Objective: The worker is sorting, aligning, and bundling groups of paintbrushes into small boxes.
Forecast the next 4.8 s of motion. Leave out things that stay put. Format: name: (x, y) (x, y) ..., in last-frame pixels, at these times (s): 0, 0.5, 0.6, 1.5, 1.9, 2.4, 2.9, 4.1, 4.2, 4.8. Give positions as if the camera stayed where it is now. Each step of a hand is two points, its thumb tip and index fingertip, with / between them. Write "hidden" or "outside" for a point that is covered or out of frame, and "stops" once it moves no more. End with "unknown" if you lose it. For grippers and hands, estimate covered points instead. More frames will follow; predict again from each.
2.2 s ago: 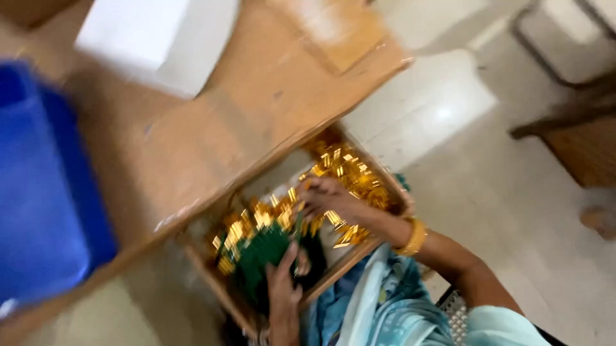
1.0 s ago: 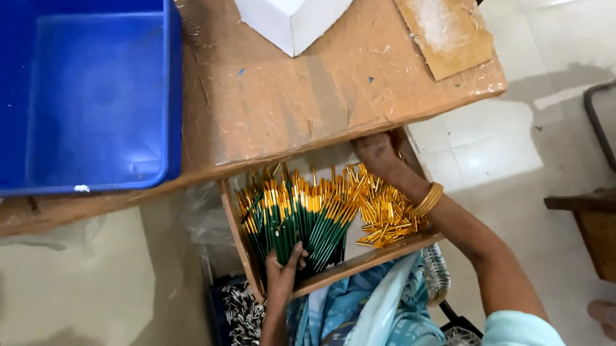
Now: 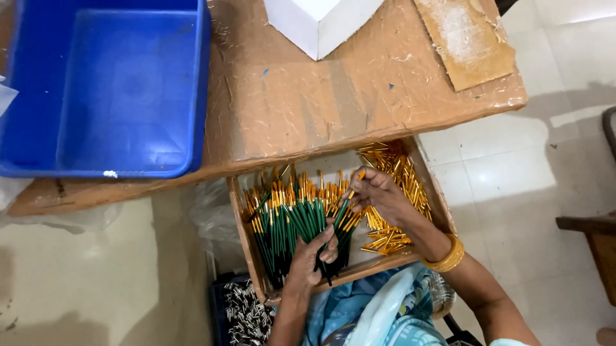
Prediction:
bundle of green brush handles: (310, 223) (339, 234) (338, 229) (299, 247) (301, 245) (301, 236) (309, 235) (305, 232) (307, 232) (305, 246)
left hand: (329, 229)/(332, 220) (335, 238)/(335, 214) (335, 238)/(336, 216) (318, 249)/(313, 236) (316, 249)/(316, 239) (319, 239)/(317, 227) (327, 242)/(330, 231) (325, 239)/(328, 229) (327, 239)/(330, 229) (314, 243)/(312, 242)
right hand: (357, 181)/(354, 186) (359, 190)/(357, 187) (357, 190)/(356, 189) (399, 173)/(396, 169) (369, 152)/(372, 140) (364, 158)/(363, 143) (354, 192)/(350, 198) (352, 193)/(349, 195) (354, 196)/(351, 200) (380, 154)/(378, 142)

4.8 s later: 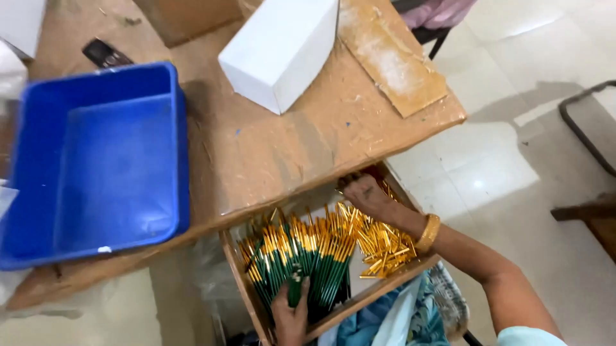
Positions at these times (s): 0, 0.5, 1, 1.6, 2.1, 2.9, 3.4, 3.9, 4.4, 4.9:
bundle of green brush handles: (295, 289) (291, 278) (311, 258) (316, 259) (297, 283) (306, 268) (297, 295) (296, 275) (308, 287) (288, 287)
left hand: (303, 284)/(301, 284) (311, 274)/(306, 263) (330, 260)/(334, 251) (341, 261)/(341, 253) (312, 281)/(306, 273) (323, 272)/(328, 265) (309, 289)/(309, 294) (315, 279)/(316, 267) (318, 283)/(318, 275) (306, 285)/(310, 286)
right hand: (354, 188)/(350, 177) (356, 186)/(361, 182) (362, 193)/(360, 189) (355, 221)/(353, 226) (344, 196)/(340, 187) (341, 228)/(339, 234) (346, 202)/(342, 193) (333, 224)/(328, 226) (332, 235)/(331, 241) (333, 207)/(334, 206)

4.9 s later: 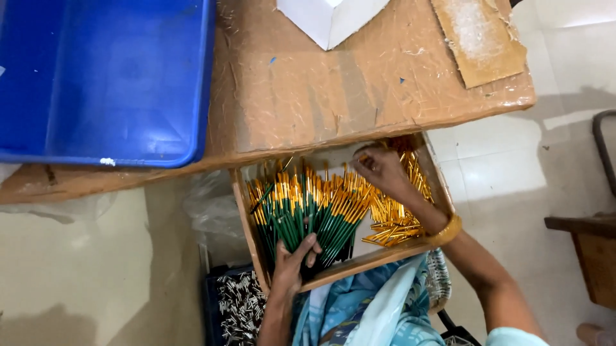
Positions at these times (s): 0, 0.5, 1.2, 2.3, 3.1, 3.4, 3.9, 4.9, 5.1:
bundle of green brush handles: (292, 232) (305, 227) (295, 231) (298, 234) (316, 217) (324, 229) (293, 226) (295, 234) (293, 227)
left hand: (311, 234)/(314, 235) (326, 234)/(329, 227) (311, 234)/(311, 221) (309, 239)/(308, 227) (336, 223)/(340, 215) (337, 227)/(337, 218) (308, 231)/(311, 220) (305, 238)/(307, 231) (307, 233)/(310, 226)
right hand: (354, 162)/(355, 161) (344, 196)/(343, 202) (381, 146)/(378, 135) (393, 138)/(384, 128) (360, 178)/(358, 184) (351, 186)/(350, 193) (358, 150)/(359, 146) (379, 145)/(378, 130) (379, 141)/(382, 130)

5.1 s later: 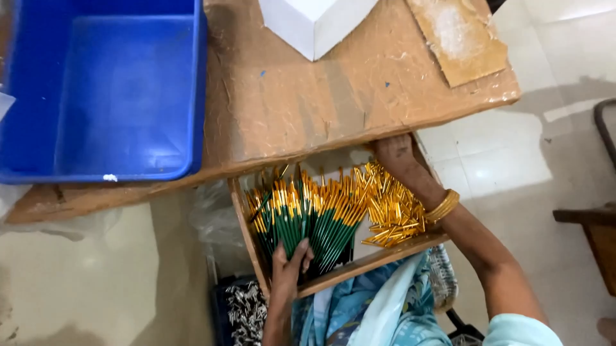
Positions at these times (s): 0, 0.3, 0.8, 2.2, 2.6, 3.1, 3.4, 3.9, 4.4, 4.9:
bundle of green brush handles: (290, 236) (306, 222) (310, 224) (309, 225) (293, 237) (307, 221) (313, 221) (305, 232) (297, 227) (308, 224)
left hand: (304, 241)/(306, 234) (324, 229)/(327, 219) (330, 230)/(334, 222) (328, 229)/(330, 223) (304, 242)/(306, 237) (325, 231)/(328, 218) (329, 229)/(334, 220) (309, 237)/(306, 225) (313, 233)/(310, 220) (323, 228)/(330, 221)
right hand: (370, 146)/(372, 136) (354, 171)/(352, 168) (349, 186)/(349, 191) (342, 194)/(342, 197) (362, 145)/(355, 146) (356, 170)/(352, 167) (351, 189)/(348, 191) (331, 173)/(342, 179) (335, 153)/(332, 160) (344, 184)/(342, 188)

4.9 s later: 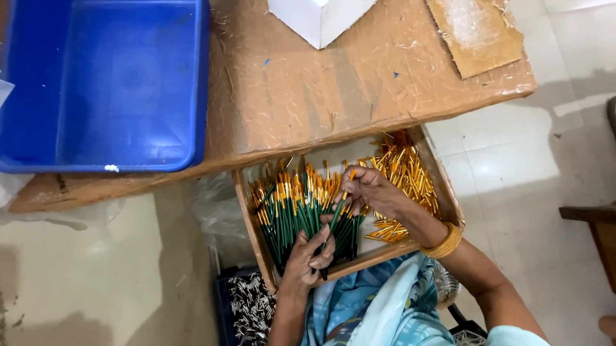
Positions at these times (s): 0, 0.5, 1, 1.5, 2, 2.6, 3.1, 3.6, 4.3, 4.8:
bundle of green brush handles: (310, 223) (315, 234) (296, 236) (309, 220) (310, 221) (294, 233) (310, 220) (316, 227) (301, 229) (313, 219)
left hand: (325, 227)/(332, 220) (314, 236)/(310, 222) (307, 243)/(310, 241) (326, 229)/(331, 220) (326, 232)/(333, 224) (303, 240)/(309, 232) (322, 226)/(331, 217) (330, 226)/(333, 218) (305, 237)/(309, 228) (326, 227)/(332, 217)
right hand: (347, 182)/(345, 187) (346, 188)/(345, 188) (372, 142)/(366, 126) (355, 180)/(353, 184) (354, 192)/(353, 195) (358, 143)/(350, 130) (348, 181)/(346, 183) (343, 193)/(343, 195) (370, 138)/(361, 129) (352, 182)/(348, 185)

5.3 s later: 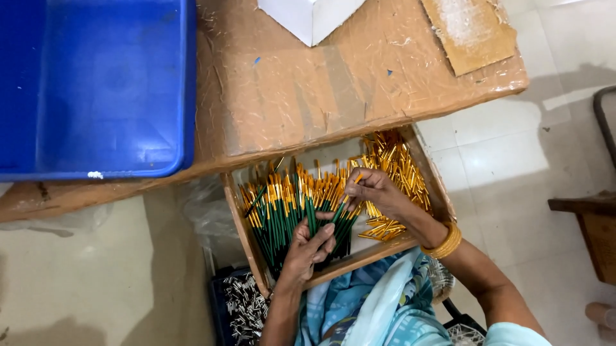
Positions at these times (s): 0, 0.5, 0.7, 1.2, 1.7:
left hand: (330, 227)/(332, 218) (308, 231)/(308, 224) (306, 235)/(308, 225) (328, 224)/(334, 213) (325, 223)/(325, 210)
right hand: (351, 188)/(349, 192) (345, 176)/(343, 178) (351, 161)/(350, 160) (359, 178)/(355, 181) (372, 155)/(378, 155)

